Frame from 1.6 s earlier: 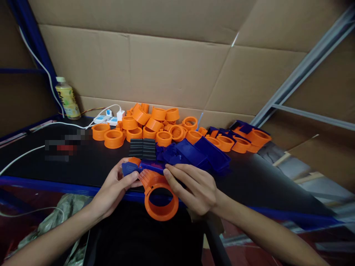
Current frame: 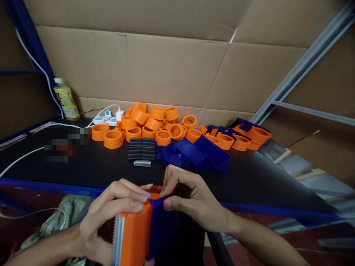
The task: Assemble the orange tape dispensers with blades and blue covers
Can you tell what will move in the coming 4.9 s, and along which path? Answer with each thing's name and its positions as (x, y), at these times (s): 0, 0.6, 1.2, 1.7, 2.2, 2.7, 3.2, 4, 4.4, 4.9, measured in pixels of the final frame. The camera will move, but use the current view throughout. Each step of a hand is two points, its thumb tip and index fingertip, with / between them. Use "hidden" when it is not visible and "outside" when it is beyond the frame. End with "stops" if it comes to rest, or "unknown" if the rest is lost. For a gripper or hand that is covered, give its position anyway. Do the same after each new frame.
orange tape dispenser with blue cover: (148, 228) (145, 197) (240, 126) (242, 129) stops
orange tape dispenser body: (188, 123) (188, 123) (188, 123) (188, 123) (188, 123) (188, 123) (191, 113) (189, 98) (129, 188) (116, 209)
left hand: (145, 250)/(143, 201) (139, 215)/(130, 170) (142, 178)/(149, 159) (144, 179)/(155, 171) (145, 182)/(157, 183) (145, 183)/(155, 186) (146, 184)/(155, 187) (142, 179)/(152, 162) (115, 178)/(118, 148) (125, 164)/(139, 168)
right hand: (162, 204)/(166, 200) (168, 214)/(164, 191) (249, 123)/(249, 116) (246, 124)/(251, 122) (247, 120)/(253, 122) (196, 120)/(197, 117) (198, 107)/(203, 108) (204, 92)/(205, 93) (150, 186)/(158, 198) (165, 162)/(162, 155)

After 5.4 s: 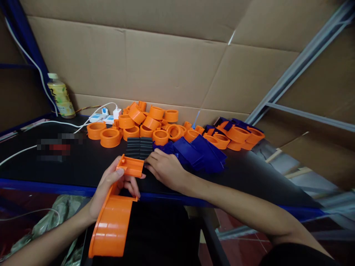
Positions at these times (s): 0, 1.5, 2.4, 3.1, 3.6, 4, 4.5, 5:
orange tape dispenser body: (115, 208) (130, 201) (130, 200) (114, 203) (119, 197) (130, 193) (134, 198) (133, 199)
serrated metal blade: hidden (145, 157) (138, 156) (132, 155) (127, 154) (129, 152) (130, 155) (131, 156)
black roller: hidden hidden hidden (145, 155) (147, 151) (142, 156) (135, 160) (133, 160)
left hand: (126, 165)/(135, 169) (136, 167)/(139, 161) (134, 163)/(140, 160) (125, 157)/(138, 168) (123, 153)/(133, 155) (123, 153)/(132, 155) (135, 161)/(137, 162) (135, 161)/(137, 161)
right hand: (147, 165)/(147, 163) (147, 158)/(153, 158) (173, 159)/(169, 147) (153, 159)/(149, 153) (155, 152)/(153, 148) (152, 157)/(150, 151) (140, 163)/(140, 158) (141, 163)/(139, 157)

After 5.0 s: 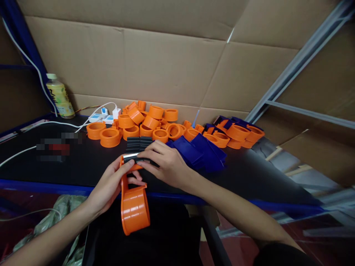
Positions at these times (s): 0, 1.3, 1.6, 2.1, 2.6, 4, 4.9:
orange tape dispenser body: (134, 198) (120, 198) (120, 198) (122, 197) (133, 214) (129, 219) (148, 217)
serrated metal blade: (131, 155) (122, 153) (123, 151) (123, 151) (130, 162) (132, 163) (139, 167)
black roller: (133, 160) (126, 156) (124, 156) (125, 156) (133, 166) (132, 168) (141, 174)
small blue end cap: hidden hidden hidden (172, 153) (146, 163) (143, 171) (154, 174)
left hand: (135, 160)/(137, 160) (123, 155)/(131, 165) (122, 152)/(132, 163) (121, 153)/(131, 159) (137, 168)/(141, 168) (137, 172)/(135, 168) (130, 180)/(146, 160)
right hand: (142, 162)/(139, 156) (170, 144)/(167, 140) (167, 161)/(163, 150) (173, 157)/(166, 149) (154, 169)/(143, 154) (147, 182)/(142, 164) (161, 181)/(154, 165)

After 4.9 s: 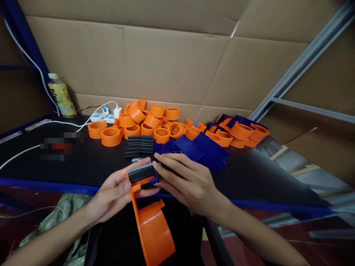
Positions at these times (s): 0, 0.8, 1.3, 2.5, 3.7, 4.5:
orange tape dispenser body: (149, 218) (152, 214) (143, 209) (154, 200) (142, 221) (134, 206)
serrated metal blade: (140, 167) (127, 165) (120, 163) hidden (123, 213) (110, 201)
small blue end cap: (155, 174) (113, 182) (111, 178) (127, 175) (126, 245) (116, 226)
blue plastic cover: (214, 149) (214, 149) (214, 149) (163, 177) (166, 225) (161, 211)
left hand: (130, 180)/(147, 160) (109, 184)/(143, 155) (113, 180)/(135, 162) (136, 177)/(140, 168) (142, 251)/(144, 186) (139, 239)/(132, 177)
right hand: (162, 181)/(155, 165) (162, 199)/(156, 216) (220, 162)/(228, 165) (193, 198)/(185, 195) (166, 206)/(169, 202) (156, 255)/(157, 202)

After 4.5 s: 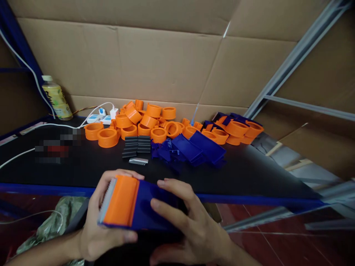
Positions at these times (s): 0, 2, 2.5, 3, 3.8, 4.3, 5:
orange tape dispenser body: (126, 202) (269, 157) stops
orange tape dispenser body: (209, 136) (215, 136) (214, 119) (142, 180) (123, 197) (126, 196) (132, 198)
serrated metal blade: hidden hidden hidden hidden (143, 161) (148, 154) (143, 157)
blue plastic cover: (155, 208) hidden hidden (271, 147) stops
left hand: (136, 236)/(129, 177) (141, 180)/(145, 184) (140, 181)/(146, 185) (127, 171)/(135, 153) (125, 166)/(127, 152) (132, 166)/(131, 152) (138, 170)/(136, 158)
right hand: (153, 252)/(153, 200) (222, 132)/(220, 134) (218, 128)/(218, 127) (157, 222)/(159, 212) (149, 165)/(144, 163) (154, 154)/(153, 153) (151, 159)/(152, 158)

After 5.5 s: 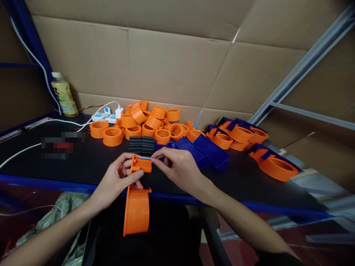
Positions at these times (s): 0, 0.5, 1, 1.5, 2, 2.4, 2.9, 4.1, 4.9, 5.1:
orange tape dispenser body: (136, 199) (133, 195) (138, 187) (142, 188) (127, 192) (124, 197) (126, 196) (131, 194) (127, 196) (127, 196)
serrated metal blade: (144, 157) (136, 153) (131, 149) (130, 150) (125, 149) (125, 152) (127, 153) stops
black roller: hidden (148, 140) (149, 139) (133, 154) (126, 153) (129, 157) (130, 158) (132, 157) stops
small blue end cap: hidden hidden hidden hidden hidden (172, 157) (151, 156) (140, 157) stops
left hand: (143, 171)/(140, 159) (134, 160)/(136, 150) (132, 157)/(132, 151) (136, 161)/(134, 153) (127, 156)/(130, 154) (126, 155)/(131, 157) (129, 156)/(132, 156) stops
right hand: (154, 160)/(153, 159) (152, 141)/(152, 138) (155, 140)/(153, 137) (143, 155)/(137, 148) (162, 142)/(158, 139) (171, 166)/(164, 152) (155, 155)/(145, 145) (137, 163)/(135, 150) (143, 166)/(137, 148) (144, 165)/(138, 148)

